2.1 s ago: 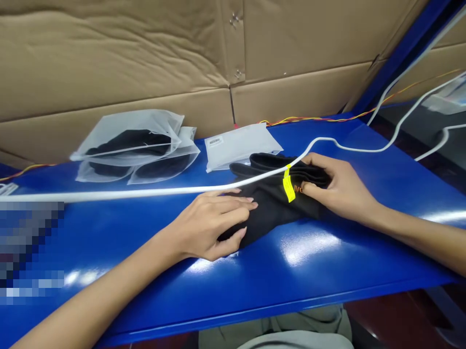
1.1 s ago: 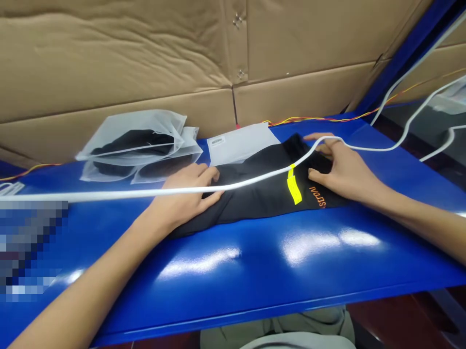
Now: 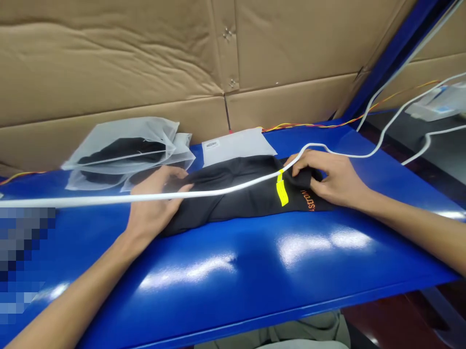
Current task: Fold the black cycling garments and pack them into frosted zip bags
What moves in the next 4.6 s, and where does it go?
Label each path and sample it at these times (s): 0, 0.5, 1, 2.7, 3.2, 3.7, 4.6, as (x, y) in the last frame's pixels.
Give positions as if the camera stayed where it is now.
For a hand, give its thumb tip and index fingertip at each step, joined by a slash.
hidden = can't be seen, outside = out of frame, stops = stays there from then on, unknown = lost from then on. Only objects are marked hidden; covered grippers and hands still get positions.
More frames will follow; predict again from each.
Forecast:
black cycling garment with orange logo: (240, 194) (243, 200) (249, 212) (258, 265) (262, 248) (262, 239) (257, 238)
left hand: (190, 183)/(184, 178) (188, 184)/(196, 168) (191, 188)/(200, 173) unknown
right hand: (301, 177)/(293, 178) (302, 203)/(287, 203) (319, 243)/(294, 239) (391, 251)/(297, 234) (287, 221)/(271, 201) (279, 215)/(264, 185) (282, 235)/(257, 195)

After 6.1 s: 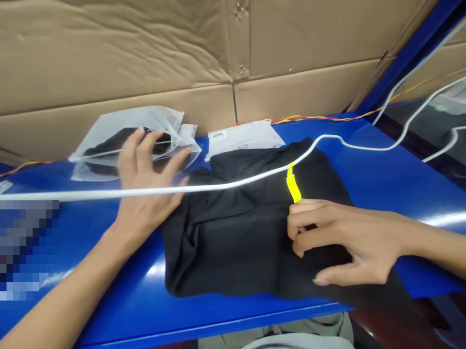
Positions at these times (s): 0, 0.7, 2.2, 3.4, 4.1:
black cycling garment with orange logo: (125, 143) hidden (258, 204) (270, 209) (268, 218)
frosted zip bag with barcode: (128, 133) hidden (250, 196) (271, 200) (271, 202)
right hand: (314, 283)/(308, 265) (293, 227)/(290, 221) (308, 257)/(278, 249) (277, 243)/(265, 219) (284, 231)/(283, 225)

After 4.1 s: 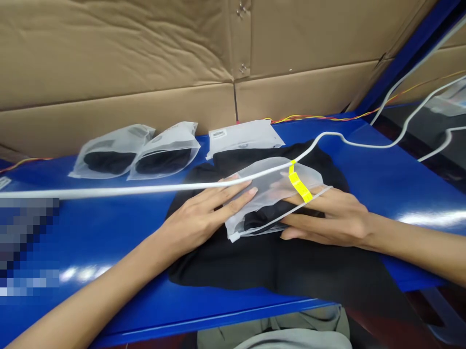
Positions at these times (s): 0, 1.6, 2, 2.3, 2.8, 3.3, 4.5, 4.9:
black cycling garment with orange logo: (268, 211) (280, 219) (296, 259) (300, 259) (298, 261) (302, 259) (297, 242) (293, 237)
frosted zip bag with barcode: (271, 196) (276, 193) (267, 193) (264, 191) (255, 184) (247, 160) (269, 150) (269, 150)
left hand: (226, 212)/(257, 192) (228, 211)/(253, 196) (220, 201)/(240, 189) (217, 202)/(241, 191) (207, 188)/(232, 178) (210, 182)/(221, 151) (221, 201)/(234, 175) (241, 247)/(257, 206)
right hand: (283, 226)/(282, 220) (297, 228)/(291, 238) (305, 272)/(281, 266) (292, 263)/(288, 272) (290, 269)/(278, 271) (289, 277)/(278, 275) (311, 227)/(276, 210) (304, 233)/(265, 205)

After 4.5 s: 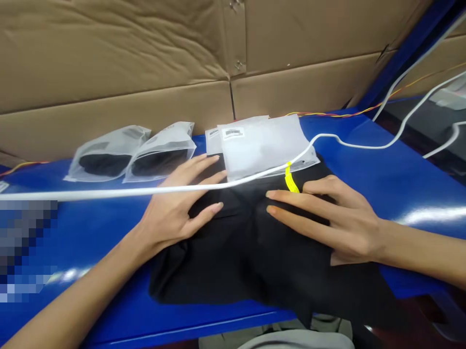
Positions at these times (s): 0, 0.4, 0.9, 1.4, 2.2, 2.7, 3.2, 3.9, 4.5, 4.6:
black cycling garment with orange logo: (295, 247) (291, 241) (288, 239) (288, 237) (276, 228) (277, 230) (277, 214) (283, 207) (279, 202) (279, 209)
frosted zip bag with barcode: (266, 149) (266, 149) (274, 144) (240, 131) (244, 133) stops
left hand: (217, 204)/(229, 176) (238, 251)/(255, 208) (234, 236)/(242, 184) (218, 192)/(208, 156) (216, 218)/(236, 208) (239, 257)/(242, 212) (223, 219)/(237, 197) (239, 221)/(239, 190) (225, 235)/(232, 167) (236, 234)/(219, 156)
right hand: (310, 230)/(273, 213) (304, 236)/(262, 208) (300, 230)/(264, 209) (301, 232)/(264, 211) (292, 234)/(276, 205) (303, 220)/(286, 201) (293, 226)/(280, 201) (292, 181)/(294, 180) (292, 182)/(287, 173) (299, 178)/(294, 177)

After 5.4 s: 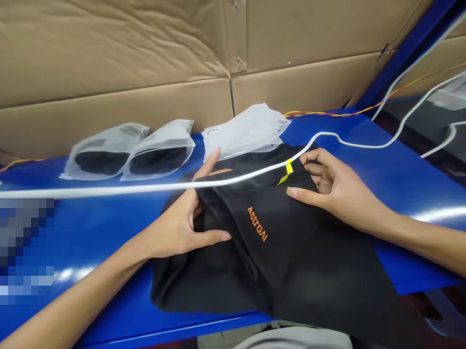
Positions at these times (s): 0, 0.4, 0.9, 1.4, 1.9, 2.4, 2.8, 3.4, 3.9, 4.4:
black cycling garment with orange logo: (266, 215) (263, 223) (261, 222) (261, 222) (267, 221) (256, 204) (255, 194) (252, 193) (251, 189) (254, 182)
left hand: (237, 230)/(221, 152) (216, 186)/(197, 175) (216, 212)/(222, 204) (223, 223)/(248, 222) (229, 235)/(258, 228) (221, 196)/(208, 190) (195, 192)/(184, 194) (175, 187)/(171, 183) (201, 184)/(184, 181) unknown
right hand: (285, 195)/(296, 167) (285, 199)/(282, 160) (285, 219)/(283, 214) (291, 223)/(261, 215) (297, 227)/(270, 215) (287, 195)/(314, 197) (317, 178)/(311, 152) (314, 166)/(307, 154) (299, 168)/(304, 144) (317, 141)/(322, 138)

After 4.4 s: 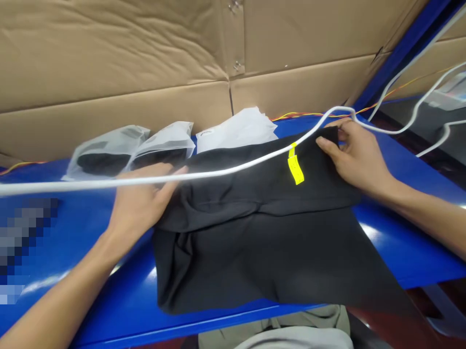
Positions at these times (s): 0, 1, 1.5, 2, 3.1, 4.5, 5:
black cycling garment with orange logo: (253, 182) (251, 189) (257, 214) (267, 246) (267, 241) stops
right hand: (315, 141)/(319, 138) (313, 191)/(321, 187) (359, 240)/(370, 244) (306, 206)/(292, 201) (293, 213)/(271, 178) unknown

